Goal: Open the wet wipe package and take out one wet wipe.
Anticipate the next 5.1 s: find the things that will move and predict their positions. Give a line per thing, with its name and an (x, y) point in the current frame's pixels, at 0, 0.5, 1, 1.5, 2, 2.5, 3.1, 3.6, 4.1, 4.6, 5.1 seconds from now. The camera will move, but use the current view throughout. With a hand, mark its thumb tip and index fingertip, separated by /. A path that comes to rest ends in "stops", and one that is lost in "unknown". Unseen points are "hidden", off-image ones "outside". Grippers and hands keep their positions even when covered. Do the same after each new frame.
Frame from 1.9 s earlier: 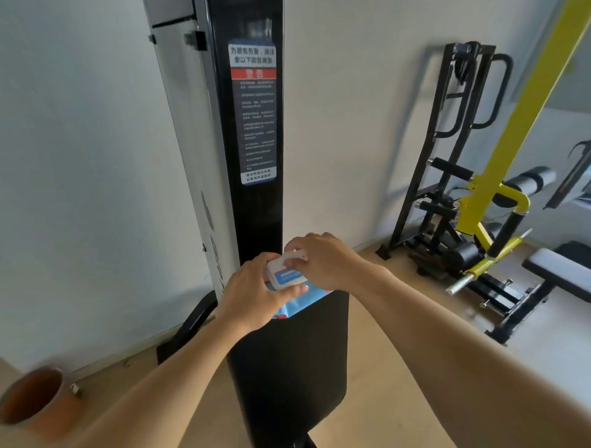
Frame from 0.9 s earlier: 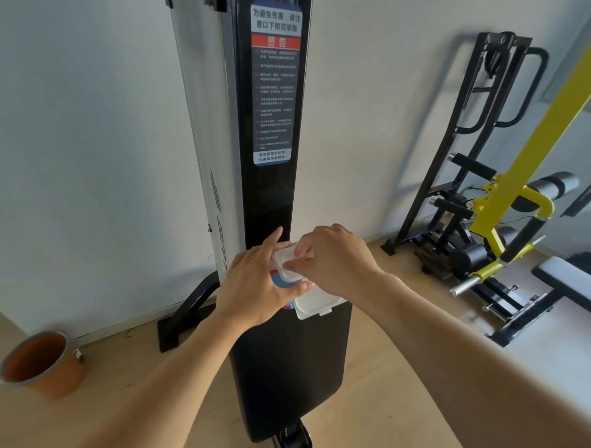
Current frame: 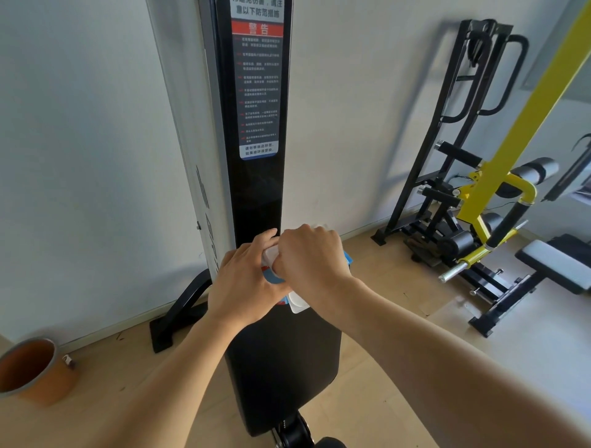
blue and white wet wipe package: (280, 272) (283, 272) (285, 271) (274, 269) (293, 266) stops
left hand: (298, 275)/(276, 228) (302, 281)/(272, 243) (301, 277)/(271, 240) (293, 278)/(271, 243) (301, 275)/(279, 242) stops
right hand: (279, 253)/(290, 243) (269, 257)/(288, 252) (276, 258)/(287, 244) (281, 265)/(279, 236) (311, 242)/(312, 222) (313, 247)/(297, 245) (295, 249)/(293, 244) (304, 244)/(298, 248) (298, 229)/(295, 235) (294, 246)/(284, 240) (296, 218)/(294, 224)

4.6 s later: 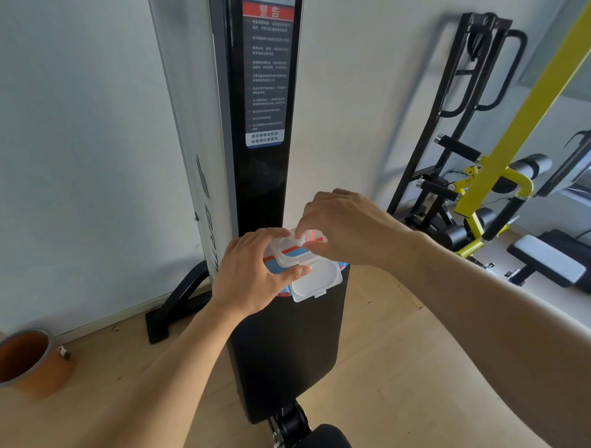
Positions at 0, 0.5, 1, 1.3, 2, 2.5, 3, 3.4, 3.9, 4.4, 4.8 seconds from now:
blue and white wet wipe package: (302, 258) (302, 254) (306, 256) (307, 255) (315, 253) (316, 254) (312, 261) (302, 266) (307, 256) (307, 259) (277, 252)
white wet wipe: (307, 236) (304, 227) (310, 197) (313, 185) (317, 199) (313, 208) (339, 222) (325, 231) (370, 187) (346, 216) (394, 227)
left hand: (307, 265)/(288, 234) (305, 264)/(284, 233) (307, 269)/(289, 235) (308, 268)/(295, 236) (317, 229)/(294, 235) (312, 235)/(292, 231) (309, 231)/(292, 227) (304, 226)/(291, 225) (297, 224)/(292, 229) (288, 228)/(298, 229) (391, 206)/(369, 197)
right hand: (300, 237)/(290, 230) (302, 208)/(300, 215) (318, 152)/(315, 156) (326, 127)/(323, 132) (285, 207)/(293, 190) (324, 180)/(313, 184) (342, 193)/(352, 206) (342, 217)/(336, 231) (377, 189)/(376, 188) (362, 199)/(346, 204) (401, 203)/(383, 217)

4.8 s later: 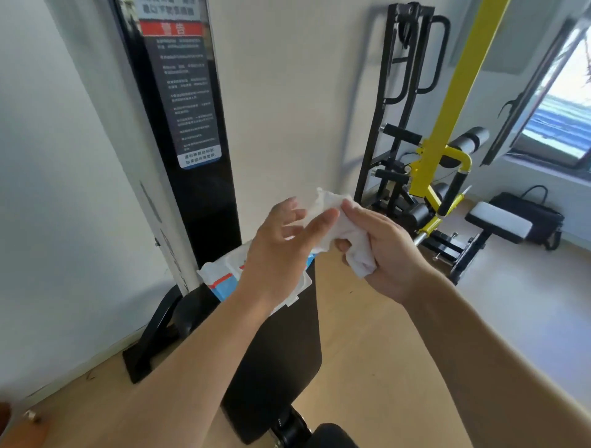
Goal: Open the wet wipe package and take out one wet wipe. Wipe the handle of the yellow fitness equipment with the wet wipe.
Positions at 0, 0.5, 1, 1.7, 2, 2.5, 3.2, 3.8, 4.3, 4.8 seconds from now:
white wet wipe: (340, 227) (543, 352) outside (514, 281) (489, 246) (497, 186) (463, 177) (457, 185) (464, 179) (457, 187)
left hand: (330, 209)/(312, 202) (536, 305)/(514, 312) outside (497, 259)/(498, 274) (482, 233)/(486, 236) (464, 183)/(455, 180) (471, 160)/(465, 164) stops
right hand: (343, 203)/(327, 219) (586, 364)/(565, 366) outside (530, 260)/(520, 270) (505, 231)/(508, 231) (496, 181)/(499, 185) (458, 177)/(457, 171) (451, 182)/(451, 177) (458, 175)/(456, 175) (450, 182)/(450, 185)

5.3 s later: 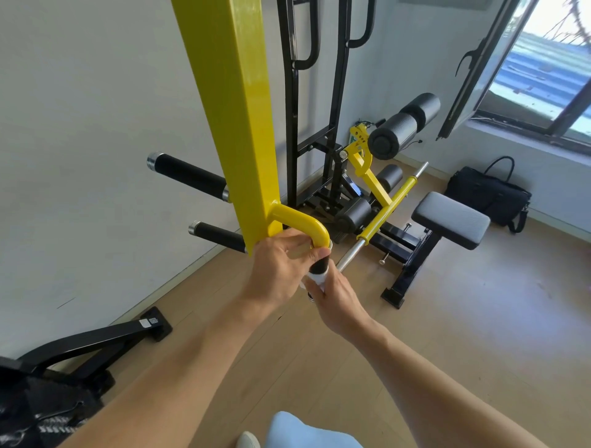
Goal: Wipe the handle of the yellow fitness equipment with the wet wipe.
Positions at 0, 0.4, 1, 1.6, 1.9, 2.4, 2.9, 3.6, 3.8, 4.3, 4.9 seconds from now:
white wet wipe: (317, 278) (317, 276) (318, 276) (329, 252) (322, 274) (331, 251) (319, 259) (318, 272) (328, 259) (321, 277) (274, 327)
left hand: (328, 248)/(319, 237) (326, 245)/(321, 237) (327, 240)/(325, 232) (328, 239)/(326, 229) (332, 241)/(329, 232) (331, 238)/(330, 229) (313, 251)/(315, 229) (303, 276)/(297, 238) (320, 245)/(307, 207) (311, 238)/(307, 200) (246, 274)/(239, 249)
right hand: (300, 274)/(309, 270) (303, 271)/(309, 269) (303, 269)/(311, 263) (306, 244)/(314, 241) (307, 267)/(315, 261) (310, 243)/(317, 238) (304, 254)/(314, 251) (308, 264)/(317, 264) (307, 251)/(313, 253) (304, 273)/(314, 268) (264, 312)/(271, 323)

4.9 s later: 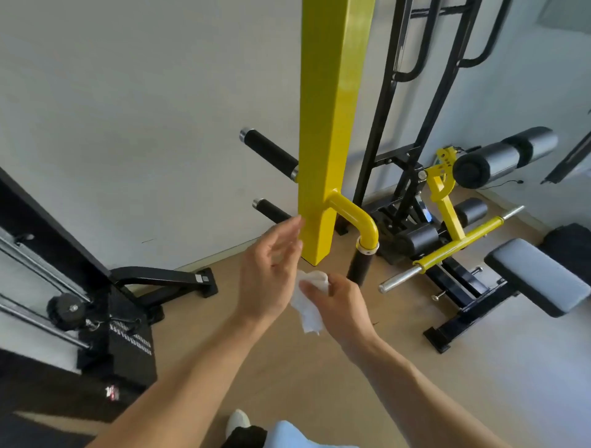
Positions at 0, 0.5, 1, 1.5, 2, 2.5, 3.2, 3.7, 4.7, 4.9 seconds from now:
white wet wipe: (309, 297) (255, 251) (237, 239) (252, 247) (266, 176) (271, 218) (270, 211) (272, 212) (278, 210) (275, 206)
left hand: (300, 238)/(300, 216) (255, 227)/(261, 234) (242, 208)/(238, 226) (243, 223)/(244, 220) (251, 173)/(251, 170) (261, 193)/(270, 191) (263, 196)/(271, 194) stops
right hand: (304, 281)/(308, 293) (264, 234)/(266, 238) (256, 228)/(249, 231) (258, 232)/(264, 241) (275, 194)/(267, 185) (272, 225)/(280, 211) (274, 215)/(286, 204) (276, 216)/(287, 212) (270, 221)/(295, 213) (267, 214)/(284, 208)

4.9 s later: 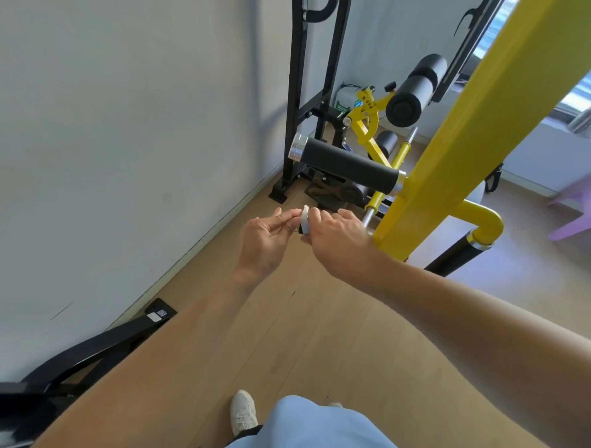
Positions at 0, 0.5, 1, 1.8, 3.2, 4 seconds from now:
white wet wipe: (305, 221) (299, 224) (324, 231) (300, 229) (310, 227) (339, 157)
left hand: (300, 220)/(300, 211) (297, 223)/(298, 212) (299, 221)/(302, 213) (296, 226)/(297, 216) (311, 220)/(307, 224) (309, 130)/(320, 122)
right hand: (303, 234)/(314, 219) (307, 235)/(318, 225) (339, 243)/(349, 226) (311, 235)/(321, 226) (317, 217)/(315, 207) (372, 174)/(359, 157)

